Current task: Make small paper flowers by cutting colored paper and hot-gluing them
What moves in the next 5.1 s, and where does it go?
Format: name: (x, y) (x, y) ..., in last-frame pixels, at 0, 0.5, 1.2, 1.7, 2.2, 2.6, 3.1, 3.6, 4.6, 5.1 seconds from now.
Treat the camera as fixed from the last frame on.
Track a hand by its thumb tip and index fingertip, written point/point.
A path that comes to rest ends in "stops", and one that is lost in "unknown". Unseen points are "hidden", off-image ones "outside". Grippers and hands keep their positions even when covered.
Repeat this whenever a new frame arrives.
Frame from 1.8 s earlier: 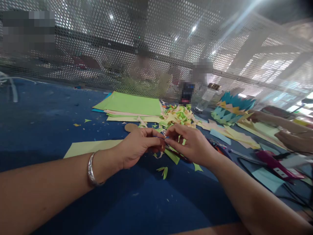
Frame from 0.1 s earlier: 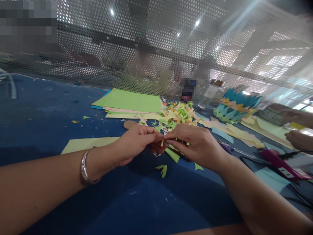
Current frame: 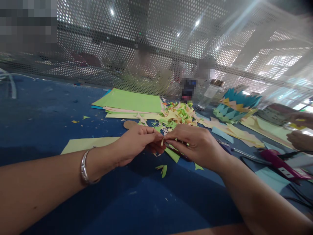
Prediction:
left hand: (168, 137)/(164, 144) (170, 138)/(167, 146) (166, 138)/(163, 145) (166, 139)/(163, 142) (169, 142)/(164, 145) (170, 138)/(164, 147) (168, 144)/(164, 149) (163, 143)/(161, 148) (166, 146)/(164, 146) (166, 147)/(163, 147)
right hand: (171, 141)/(166, 143) (174, 142)/(169, 143) (172, 140)/(172, 142) (171, 142)/(175, 147) (172, 143)/(174, 147) (172, 143)/(175, 150) (172, 144)/(177, 151) (171, 144)/(176, 150) (171, 146)/(176, 152) (172, 147)/(179, 154)

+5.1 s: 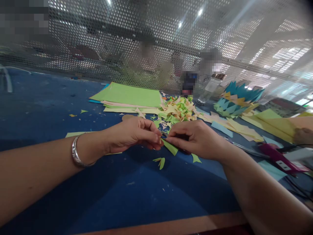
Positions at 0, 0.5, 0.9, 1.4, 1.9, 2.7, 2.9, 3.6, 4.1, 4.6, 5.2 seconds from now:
small rolled peach paper strip: (162, 139) (162, 141) (161, 141) (160, 137) (161, 134) (160, 133) (159, 131) (151, 119) (155, 124) (155, 126) (158, 129)
left hand: (163, 140)/(160, 139) (163, 140)/(160, 139) (161, 144)/(160, 140) (162, 138)/(159, 132) (164, 135)/(160, 125) (163, 132)/(160, 130) (160, 130)/(157, 128) (152, 117)/(151, 118) (157, 127)/(155, 123) (159, 128)/(157, 125) (162, 131)/(158, 127)
right hand: (168, 140)/(176, 146) (166, 141)/(171, 145) (165, 143)/(170, 145) (167, 138)/(171, 144) (167, 136)/(172, 141) (167, 136)/(172, 141) (167, 135)/(171, 140) (174, 130)/(182, 137) (176, 131)/(184, 138) (178, 132)/(187, 139) (171, 131)/(173, 134)

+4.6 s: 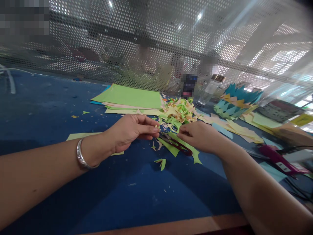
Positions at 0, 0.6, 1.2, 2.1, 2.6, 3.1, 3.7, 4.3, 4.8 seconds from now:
green paper leaf cutout: (162, 163) (162, 163) (162, 163) (162, 163) (162, 163) (162, 163) (167, 163) (165, 132) (160, 126)
small rolled peach paper strip: (156, 127) (160, 130) (161, 132) (161, 130) (159, 129) (157, 134) (155, 129) (160, 131) hidden
left hand: (160, 129)/(158, 126) (164, 132)/(160, 129) (166, 135)/(161, 130) (166, 132)/(160, 126) (164, 133)/(159, 129) (157, 136)/(159, 132) (157, 129)/(158, 127) (167, 132)/(166, 129) (161, 124)/(159, 121)
right hand: (179, 134)/(187, 140) (173, 132)/(174, 135) (166, 134)/(164, 135) (168, 131)/(166, 134) (173, 129)/(172, 130) (163, 160)/(165, 157) (173, 163)/(168, 164) (169, 136)/(167, 133) (164, 135)/(166, 127)

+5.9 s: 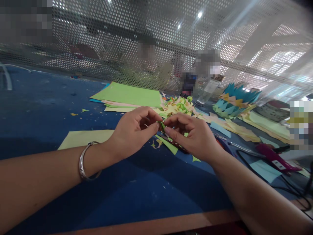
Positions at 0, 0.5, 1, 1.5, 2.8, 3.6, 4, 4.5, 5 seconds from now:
green paper leaf cutout: (162, 126) (167, 127) (170, 126) (167, 131) (161, 142) (170, 125) (170, 125) (170, 126) (168, 128)
left hand: (161, 125)/(160, 123) (166, 131)/(167, 123) (169, 132)/(168, 121) (169, 134)/(168, 125) (166, 136)/(166, 134) (162, 133)/(169, 132) (162, 133)/(169, 131) (160, 134)/(169, 131) (160, 134)/(164, 130)
right hand: (165, 131)/(165, 128) (170, 130)/(169, 129) (173, 130)/(170, 130) (170, 133)/(168, 134) (168, 147)/(163, 144) (171, 133)/(172, 130) stops

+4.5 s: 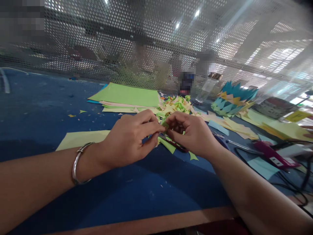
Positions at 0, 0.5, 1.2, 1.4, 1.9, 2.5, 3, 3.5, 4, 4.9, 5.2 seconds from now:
green paper leaf cutout: (166, 125) (163, 127) (164, 129) (164, 129) (159, 132) (161, 128) (161, 131) (160, 131) (159, 132) (158, 126) (157, 124)
blue hot glue gun: (221, 140) (221, 140) (221, 140) (221, 140) (221, 140) (221, 140) (221, 140) (221, 140) (221, 140) (221, 140) (224, 151)
left hand: (155, 134)/(164, 131) (156, 134)/(160, 129) (161, 131)/(161, 130) (161, 131)/(161, 130) (155, 135)/(157, 135) (157, 130)/(157, 130) (159, 133)/(158, 135) (161, 133)/(158, 134) (158, 133)/(157, 134) (155, 126)/(151, 124) (154, 126)/(151, 125)
right hand: (168, 133)/(168, 130) (168, 132)/(167, 130) (167, 133)/(167, 131) (167, 133)/(168, 131) (164, 136)/(163, 136) (165, 134)/(162, 133) (165, 135)/(164, 138) (165, 134)/(164, 137) (165, 135)/(162, 138) (215, 148)/(217, 146) (224, 154)/(229, 152)

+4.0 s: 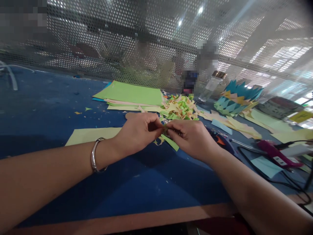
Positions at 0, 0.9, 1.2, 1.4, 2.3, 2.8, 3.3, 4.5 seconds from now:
green paper leaf cutout: (165, 129) (163, 123) (163, 122) (163, 121) (168, 129) (171, 131) (172, 136) (173, 141)
blue hot glue gun: (223, 141) (223, 141) (229, 146) (232, 149) (242, 150) (263, 146) (236, 158) (221, 163)
left hand: (164, 130)/(162, 131) (160, 123)/(157, 121) (160, 123)/(156, 122) (161, 121)/(157, 121) (168, 131)/(164, 129) (170, 133)/(166, 130) (171, 137)/(167, 135) (171, 142)/(169, 141)
right hand: (171, 131)/(167, 135) (219, 146)/(221, 144) (227, 151)/(232, 150) (232, 156)/(238, 153) (246, 163)/(236, 154) (255, 156)/(247, 153) (214, 166)/(216, 177) (206, 167)/(212, 183)

